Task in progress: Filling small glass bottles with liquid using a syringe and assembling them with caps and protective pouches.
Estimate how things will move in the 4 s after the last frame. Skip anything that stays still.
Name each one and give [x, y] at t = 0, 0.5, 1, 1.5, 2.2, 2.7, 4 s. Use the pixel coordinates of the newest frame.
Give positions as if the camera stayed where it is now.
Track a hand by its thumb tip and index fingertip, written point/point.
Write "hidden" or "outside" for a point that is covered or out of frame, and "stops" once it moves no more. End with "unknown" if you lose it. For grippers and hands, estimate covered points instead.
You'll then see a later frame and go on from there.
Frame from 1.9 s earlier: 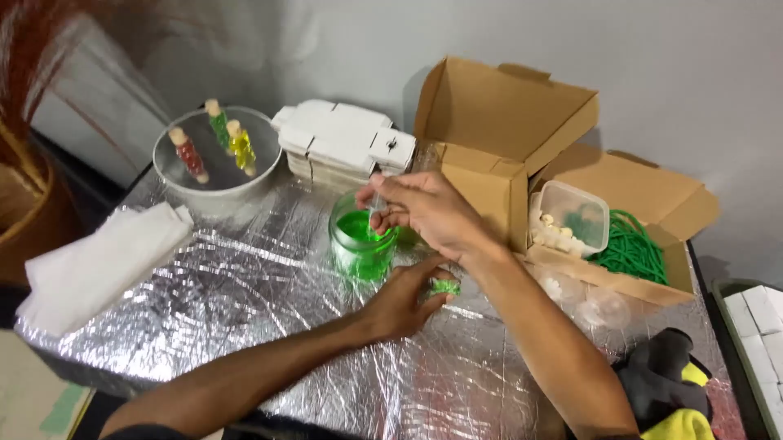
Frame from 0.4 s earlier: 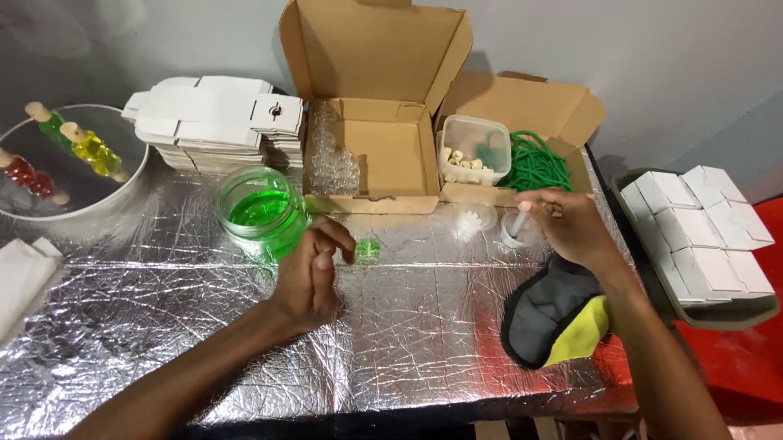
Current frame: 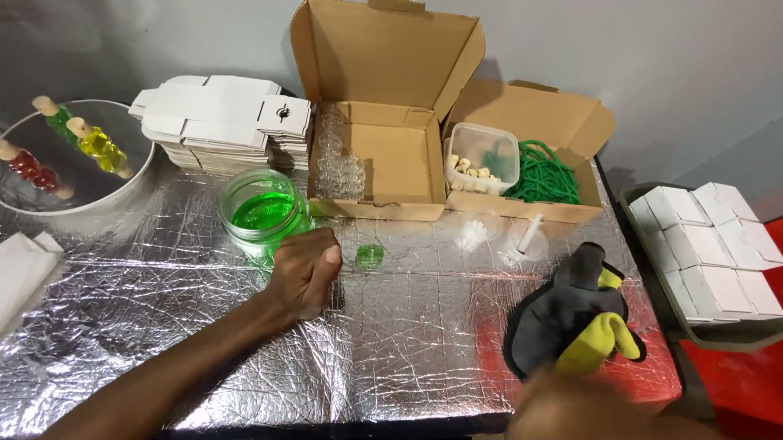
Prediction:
left hand: [331, 253]/[326, 284] [337, 269]/[333, 276] [346, 273]/[340, 277] [348, 269]/[343, 271] [352, 268]/[345, 271] [355, 267]/[347, 271] [360, 268]/[361, 236]
right hand: [590, 279]/[542, 286] [586, 312]/[569, 336] [495, 259]/[501, 260] [478, 227]/[475, 229] [474, 234]/[467, 232] stops

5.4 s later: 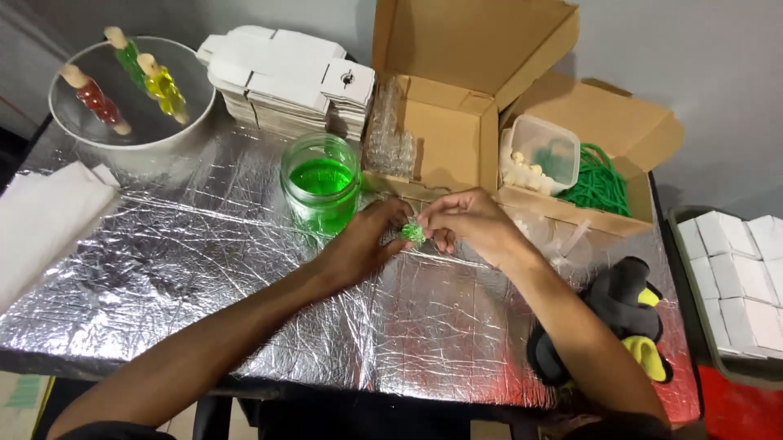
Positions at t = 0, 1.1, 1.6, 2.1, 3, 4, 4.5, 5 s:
small white plastic stopper: [416, 221] [425, 237] hidden hidden hidden hidden hidden [423, 217]
left hand: [406, 254]/[409, 229] [427, 245]/[419, 244] [426, 252]/[427, 238] [426, 239]/[423, 212] [418, 246]/[422, 218] [417, 250]/[420, 204] [407, 251]/[415, 213] [427, 232]/[411, 187]
right hand: [427, 229]/[422, 228] [427, 236]/[427, 236] [419, 237]/[425, 235] [435, 202]/[421, 217] [434, 219]/[399, 220] [431, 230]/[394, 234] [429, 238]/[400, 226] [445, 195]/[401, 227]

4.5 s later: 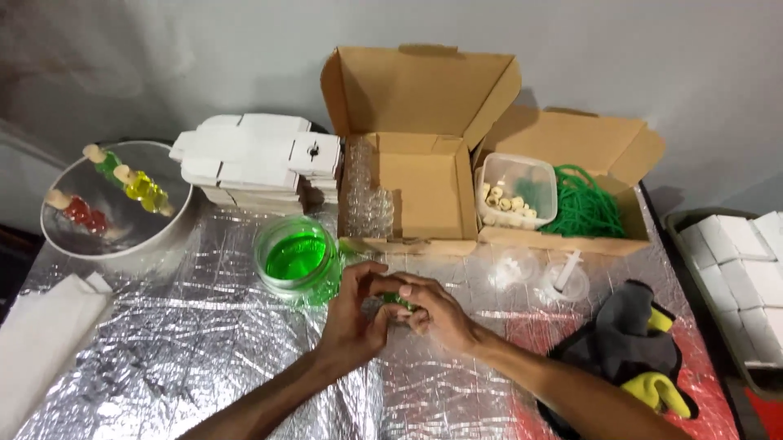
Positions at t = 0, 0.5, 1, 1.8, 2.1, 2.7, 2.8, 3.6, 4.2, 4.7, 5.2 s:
small glass bottle of green liquid: [395, 301] [389, 287] [389, 290] [385, 311] [383, 292] [391, 293] [392, 287] [396, 284] [399, 286] [399, 293] [409, 293]
left hand: [386, 310]/[387, 273] [398, 293]/[374, 251] [398, 296]/[375, 251] [390, 303]/[387, 278] [387, 301]/[381, 265] [388, 295]/[379, 251] [388, 296]/[378, 252] [405, 296]/[397, 262] [400, 295]/[381, 241] [403, 302]/[413, 284] [406, 305]/[416, 278]
right hand: [405, 294]/[379, 280] [412, 252]/[375, 288] [396, 274]/[373, 279] [400, 286]/[372, 310] [389, 284]/[354, 283] [389, 274]/[362, 263] [391, 275]/[364, 262] [420, 237]/[380, 274] [396, 264]/[376, 279] [683, 262]/[652, 275] [598, 350]/[614, 318]

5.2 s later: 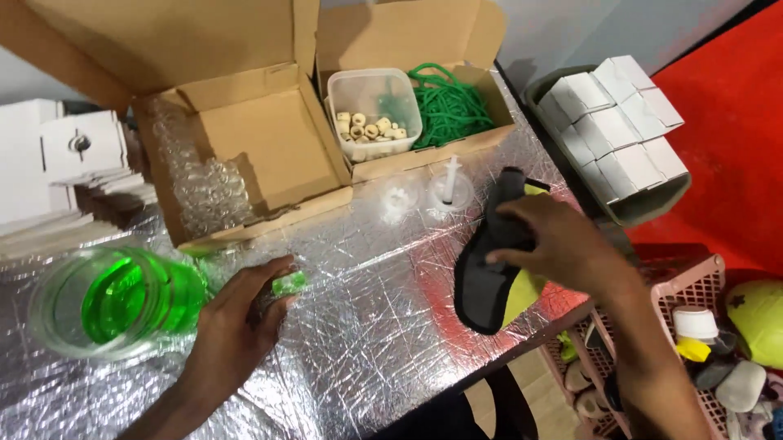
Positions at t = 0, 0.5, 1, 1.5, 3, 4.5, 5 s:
small glass bottle of green liquid: [288, 284] [287, 282] [266, 292] hidden hidden [263, 310] [267, 303]
gray and yellow cloth: [502, 263] [508, 247] [417, 324] [270, 337] [310, 349] [312, 347] [303, 366]
left hand: [290, 299]/[289, 265] [289, 299]/[281, 259] [266, 309]/[256, 264] [252, 327]/[240, 258] [283, 351]/[281, 300] [280, 338]/[276, 308] [271, 341]/[278, 331]
right hand: [492, 254]/[499, 215] [484, 315]/[487, 299] [458, 277]/[421, 243] [284, 307]/[271, 279] [300, 351]/[314, 316] [316, 286]/[317, 286] [288, 313]/[304, 307]

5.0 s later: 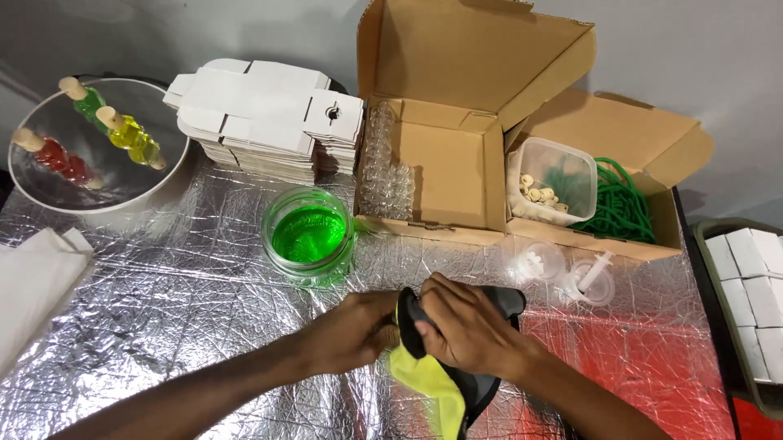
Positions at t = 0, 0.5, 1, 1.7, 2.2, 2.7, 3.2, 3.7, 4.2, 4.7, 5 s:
small glass bottle of green liquid: [407, 298] [407, 294] [400, 291] [389, 300] [394, 301] [399, 303] [402, 303] [380, 308] [389, 307] [389, 304] [397, 300]
gray and yellow cloth: [449, 369] [451, 350] [441, 345] [445, 352] [448, 354] [452, 347] [452, 345] [450, 354] stops
left hand: [388, 330]/[400, 326] [406, 323]/[399, 322] [408, 312]/[400, 311] [404, 324]/[397, 314] [402, 322]/[404, 307] [406, 328]/[410, 280] [410, 327]/[409, 276] [404, 338]/[405, 278] [402, 331]/[399, 282] [391, 318]/[408, 291] [387, 317]/[412, 285]
right hand: [419, 315]/[432, 318] [447, 285]/[426, 260] [434, 288]/[423, 266] [415, 311]/[408, 267] [414, 308]/[415, 281] [423, 295]/[423, 293] [453, 268]/[450, 288] [423, 294]/[422, 265] [411, 307]/[418, 307] [386, 340]/[406, 329] [396, 325]/[433, 327]

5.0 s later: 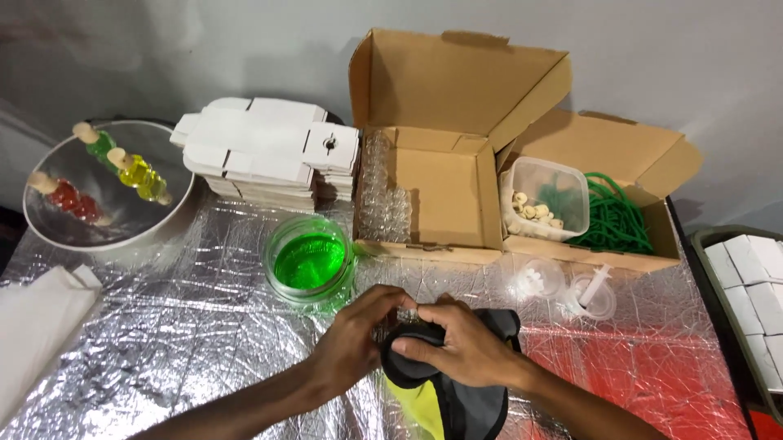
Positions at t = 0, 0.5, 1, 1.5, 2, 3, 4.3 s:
gray and yellow cloth: [453, 379] [455, 382] [453, 376] [454, 369] [449, 358] [453, 340] [455, 367]
left hand: [389, 337]/[413, 304] [389, 328]/[415, 296] [401, 328]/[420, 302] [420, 349]/[421, 298] [411, 330]/[424, 309] [416, 360]/[412, 321] [415, 372]/[424, 328]
right hand: [398, 345]/[435, 345] [398, 342]/[395, 321] [421, 315]/[412, 319] [405, 346]/[405, 331] [403, 333]/[396, 327] [415, 321]/[409, 313] [408, 364]/[421, 357]

